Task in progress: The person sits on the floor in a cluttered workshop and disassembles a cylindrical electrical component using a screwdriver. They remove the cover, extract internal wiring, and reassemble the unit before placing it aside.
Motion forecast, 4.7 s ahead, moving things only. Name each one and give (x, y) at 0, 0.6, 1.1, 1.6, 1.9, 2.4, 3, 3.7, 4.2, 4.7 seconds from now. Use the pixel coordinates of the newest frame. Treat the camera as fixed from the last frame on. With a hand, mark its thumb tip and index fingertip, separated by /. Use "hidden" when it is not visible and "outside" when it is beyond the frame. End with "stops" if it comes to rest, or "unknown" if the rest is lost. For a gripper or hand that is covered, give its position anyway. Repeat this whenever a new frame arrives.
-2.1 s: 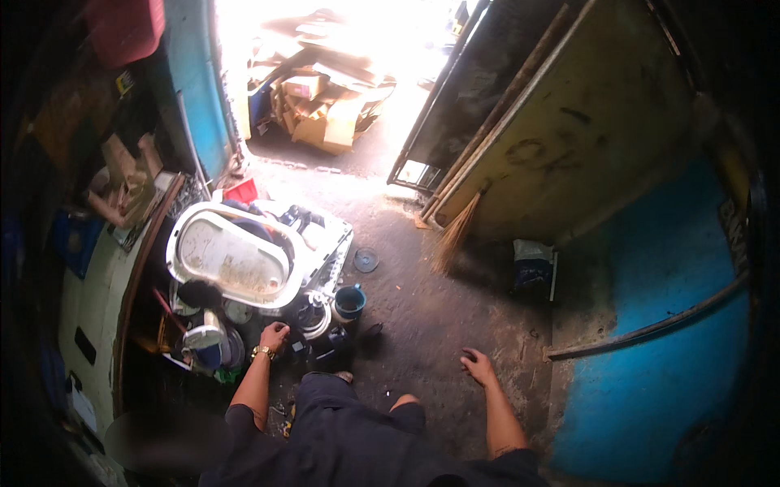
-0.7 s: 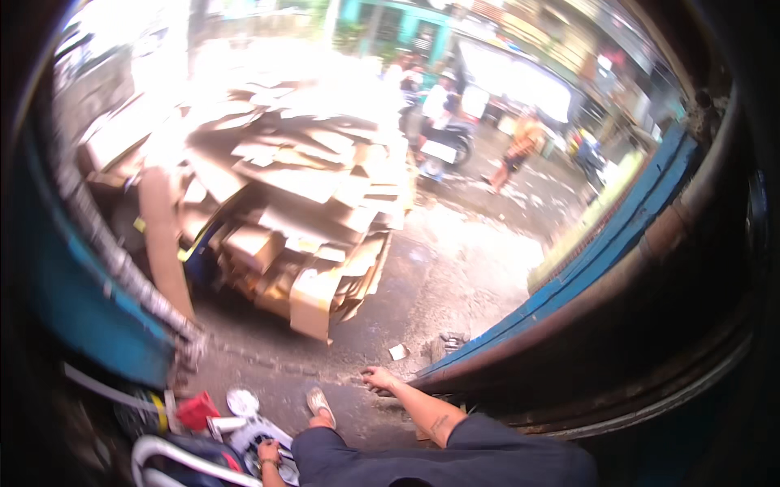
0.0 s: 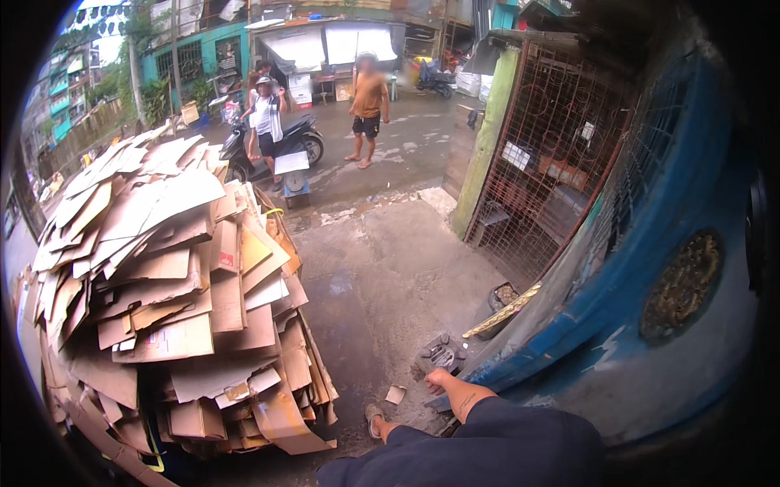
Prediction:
left hand: (315, 458)/(312, 461) (327, 349)/(321, 350) (332, 247)/(329, 250) (311, 263)/(309, 268) (318, 260)/(316, 266) (307, 228)/(306, 232) (320, 221)/(320, 224) (357, 199)/(357, 203) (346, 169)/(344, 174) (355, 193)/(354, 199)
right hand: (423, 379)/(422, 381) (438, 340)/(439, 341) (418, 304)/(418, 305) (399, 252)/(400, 257) (389, 217)/(391, 221) (383, 204)/(385, 207) (404, 188)/(404, 191) (388, 166)/(387, 169) (411, 161)/(411, 164) (389, 154)/(388, 156)

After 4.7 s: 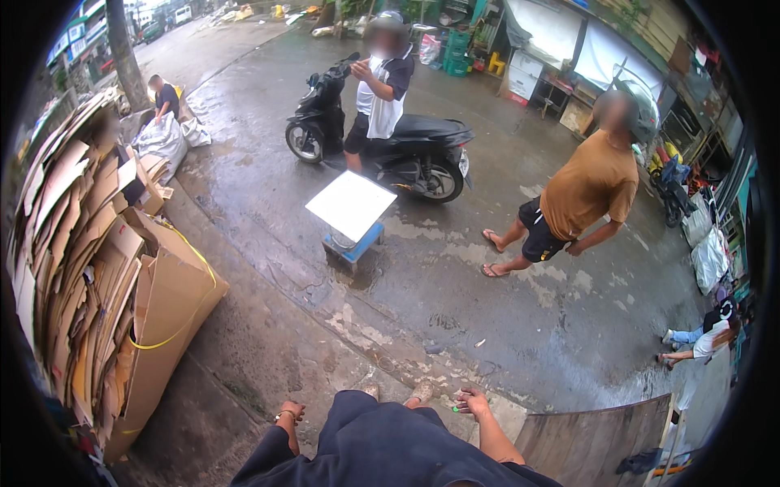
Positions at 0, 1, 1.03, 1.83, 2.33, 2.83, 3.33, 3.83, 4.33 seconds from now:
left hand: (304, 407)/(303, 406) (316, 375)/(313, 372) (316, 375)/(313, 372) (319, 379)/(314, 375) (318, 377)/(316, 376) (317, 386)/(313, 383) (317, 381)/(312, 377) (317, 383)/(312, 380) (307, 391)/(302, 391)
right hand: (461, 396)/(461, 390) (460, 415)/(461, 410) (459, 414)/(461, 410) (462, 404)/(464, 399) (461, 400)/(462, 395) (458, 396)/(460, 391) (459, 398)/(461, 393) (457, 395)/(458, 390) (454, 388)/(453, 382)

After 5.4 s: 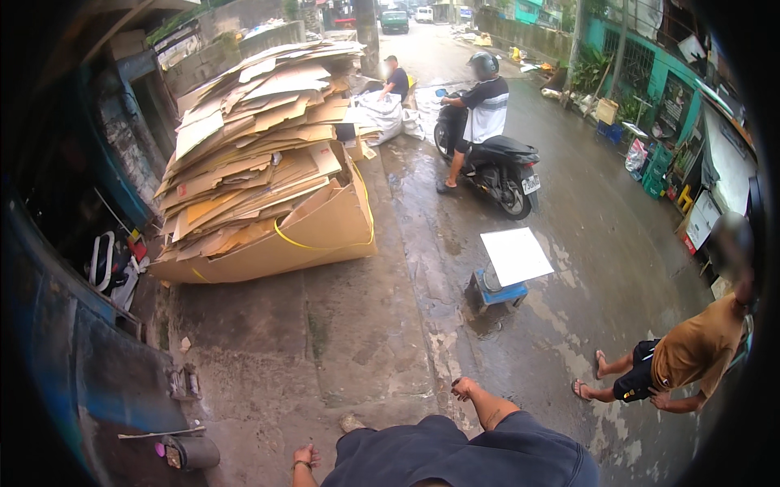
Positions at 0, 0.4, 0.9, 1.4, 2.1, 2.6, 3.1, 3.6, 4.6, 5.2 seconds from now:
left hand: (311, 446)/(308, 445) (286, 431)/(287, 433) (259, 426)/(262, 429) (248, 453)/(252, 458) (150, 325)/(152, 328) (115, 291)/(117, 295) (103, 287)/(105, 292) (81, 322)/(83, 324) (60, 340)/(63, 344) (58, 295)/(59, 298)
right hand: (449, 392)/(448, 387) (403, 379)/(403, 372) (400, 381)/(400, 376) (315, 354)/(315, 352) (179, 288)/(181, 282) (174, 281)/(176, 281) (150, 257)/(155, 257) (112, 242)/(115, 241) (83, 276)/(87, 276) (61, 265)/(63, 265)

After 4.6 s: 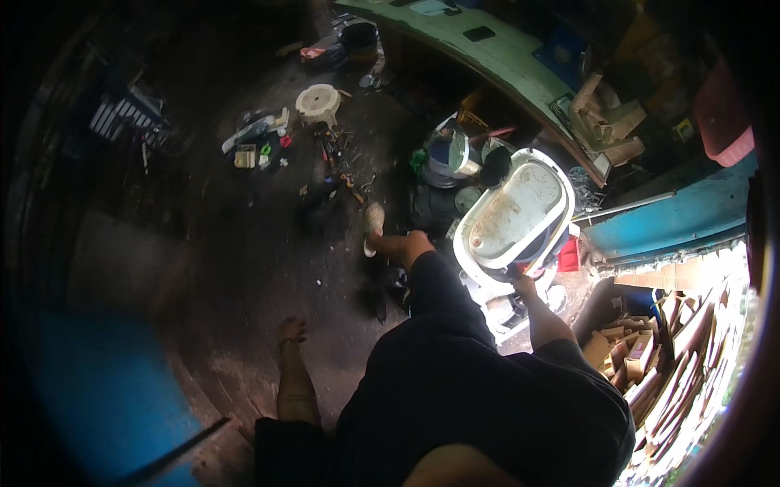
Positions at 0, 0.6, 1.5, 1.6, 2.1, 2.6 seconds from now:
black smartphone: hidden (397, 5) (397, 5) (397, 5) (400, 3) (424, 15)
left hand: (299, 317)/(298, 317) (321, 113)/(317, 118) (366, 8)/(365, 5) (365, 8)/(363, 5) (363, 9)/(360, 7) (410, 17)/(417, 30)
right hand: (506, 278)/(510, 278) (410, 89)/(413, 90) (368, 17)/(372, 17) (372, 13)/(381, 13) (389, 10)/(409, 10) (403, 19)/(437, 29)

